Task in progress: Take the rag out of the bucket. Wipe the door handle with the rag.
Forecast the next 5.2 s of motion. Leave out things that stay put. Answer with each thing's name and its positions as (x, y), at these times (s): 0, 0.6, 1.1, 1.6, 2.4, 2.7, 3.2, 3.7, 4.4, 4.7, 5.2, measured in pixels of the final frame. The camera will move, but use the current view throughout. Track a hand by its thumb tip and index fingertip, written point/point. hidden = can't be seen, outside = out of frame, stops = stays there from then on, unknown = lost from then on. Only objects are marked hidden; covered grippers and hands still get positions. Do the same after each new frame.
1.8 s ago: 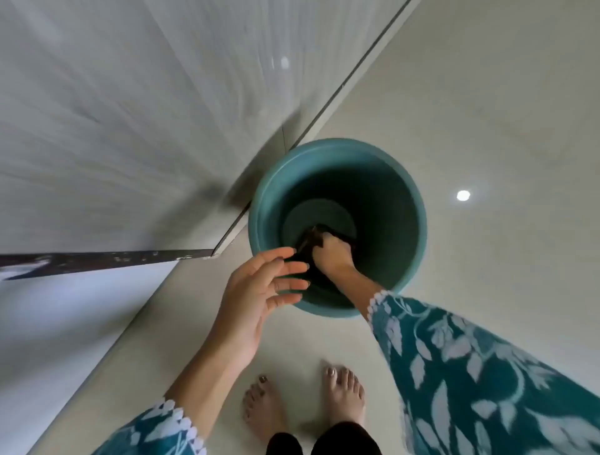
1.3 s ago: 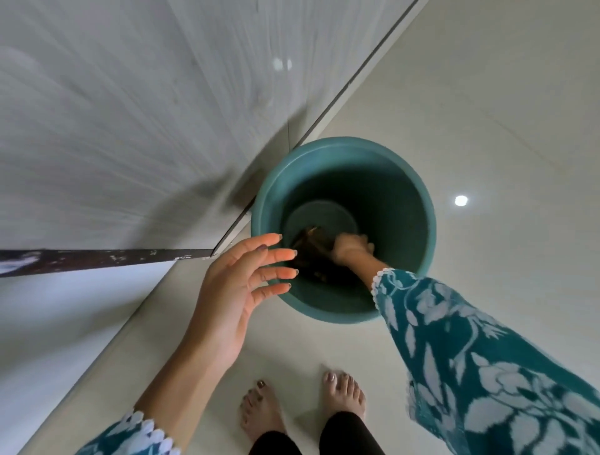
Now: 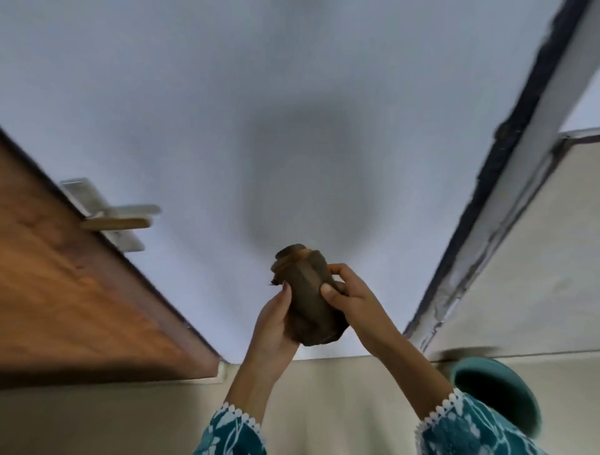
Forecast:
brown striped rag: (308, 296) (161, 296) (137, 259) (120, 222) (98, 213) (121, 211) (125, 212) (106, 214) (159, 231) (157, 227) (146, 241)
left hand: (290, 283)/(310, 279) (155, 301)/(160, 283) (144, 265)/(143, 254) (75, 234)/(104, 231) outside outside stops
right hand: (318, 282)/(313, 272) (154, 292)/(161, 269) (130, 278)/(139, 240) (122, 240)/(129, 209) (106, 231)/(96, 209) (128, 230)/(125, 211) (126, 223)/(130, 207) (104, 221)/(109, 204) (160, 234)/(160, 214) (159, 233)/(160, 210) (148, 235)/(151, 226)

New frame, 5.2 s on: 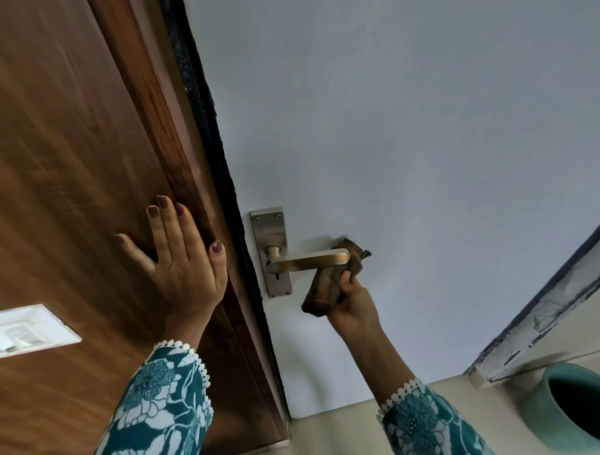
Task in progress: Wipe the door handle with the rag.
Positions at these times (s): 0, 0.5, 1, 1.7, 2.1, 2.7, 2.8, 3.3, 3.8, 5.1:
brown striped rag: (332, 279) (299, 289) (263, 288) (344, 276) (324, 283) (346, 262) (342, 261) (348, 265) (261, 279) (343, 264)
right hand: (338, 271)/(332, 261) (303, 281)/(295, 273) (263, 286)/(260, 279) (347, 273)/(341, 260) (331, 276)/(323, 269) (341, 273)/(353, 267) (336, 274)/(350, 265) (343, 278)/(354, 267) (270, 288)/(272, 274) (335, 273)/(346, 266)

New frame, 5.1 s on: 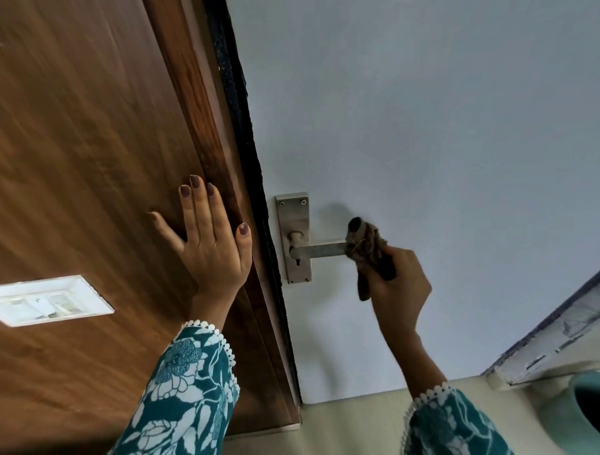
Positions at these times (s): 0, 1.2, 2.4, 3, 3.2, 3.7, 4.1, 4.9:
brown striped rag: (367, 253) (335, 269) (333, 229) (301, 232) (308, 232) (332, 232) (370, 234) (328, 271)
left hand: (237, 219)/(205, 182) (364, 300)/(340, 259) (238, 190)/(219, 155) (237, 185)/(211, 148) (236, 185)/(209, 149) stops
right hand: (358, 262)/(370, 256) (337, 261)/(338, 243) (307, 279)/(304, 245) (278, 254)/(265, 239) (292, 250)/(283, 235) (310, 248)/(308, 231) (353, 246)/(355, 228) (347, 252)/(334, 245)

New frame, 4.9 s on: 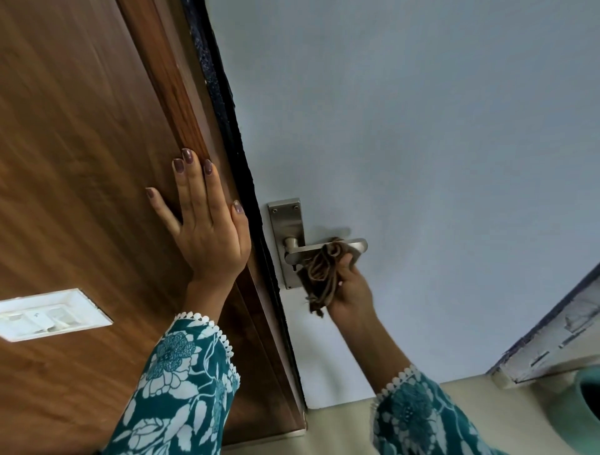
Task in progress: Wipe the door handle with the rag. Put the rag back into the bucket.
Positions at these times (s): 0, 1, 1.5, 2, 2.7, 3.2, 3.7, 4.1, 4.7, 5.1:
brown striped rag: (322, 275) (347, 269) (388, 292) (364, 321) (371, 323) (358, 340) (360, 335) (360, 324) (386, 304) (513, 322)
left hand: (225, 196)/(197, 162) (227, 195)/(200, 161) (354, 288)/(343, 270) (350, 305)/(348, 296) (329, 312)/(333, 298) (337, 302)/(357, 302) (340, 308)/(352, 314) (329, 314)/(323, 299) (363, 300)/(379, 302) (489, 312)/(500, 310)
right hand: (341, 255)/(328, 248) (359, 251)/(346, 245) (400, 288)/(377, 264) (377, 310)/(378, 293) (415, 282)/(421, 258) (353, 322)/(348, 306) (359, 303)/(358, 294) (397, 302)/(411, 276) (364, 328)/(347, 297) (530, 336)/(509, 327)

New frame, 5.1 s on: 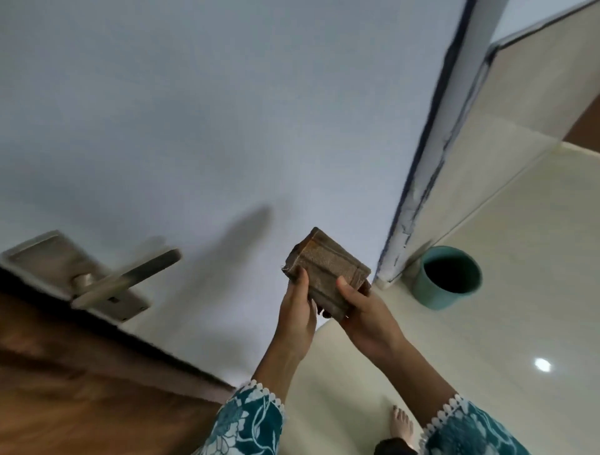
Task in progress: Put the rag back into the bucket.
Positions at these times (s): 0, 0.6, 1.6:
brown striped rag: (326, 270) (531, 257) (439, 285)
left hand: (307, 270)/(320, 261) (491, 237)/(489, 238) (435, 262)/(437, 261)
right hand: (335, 280)/(326, 274) (540, 261)/(533, 263) (443, 284)/(444, 288)

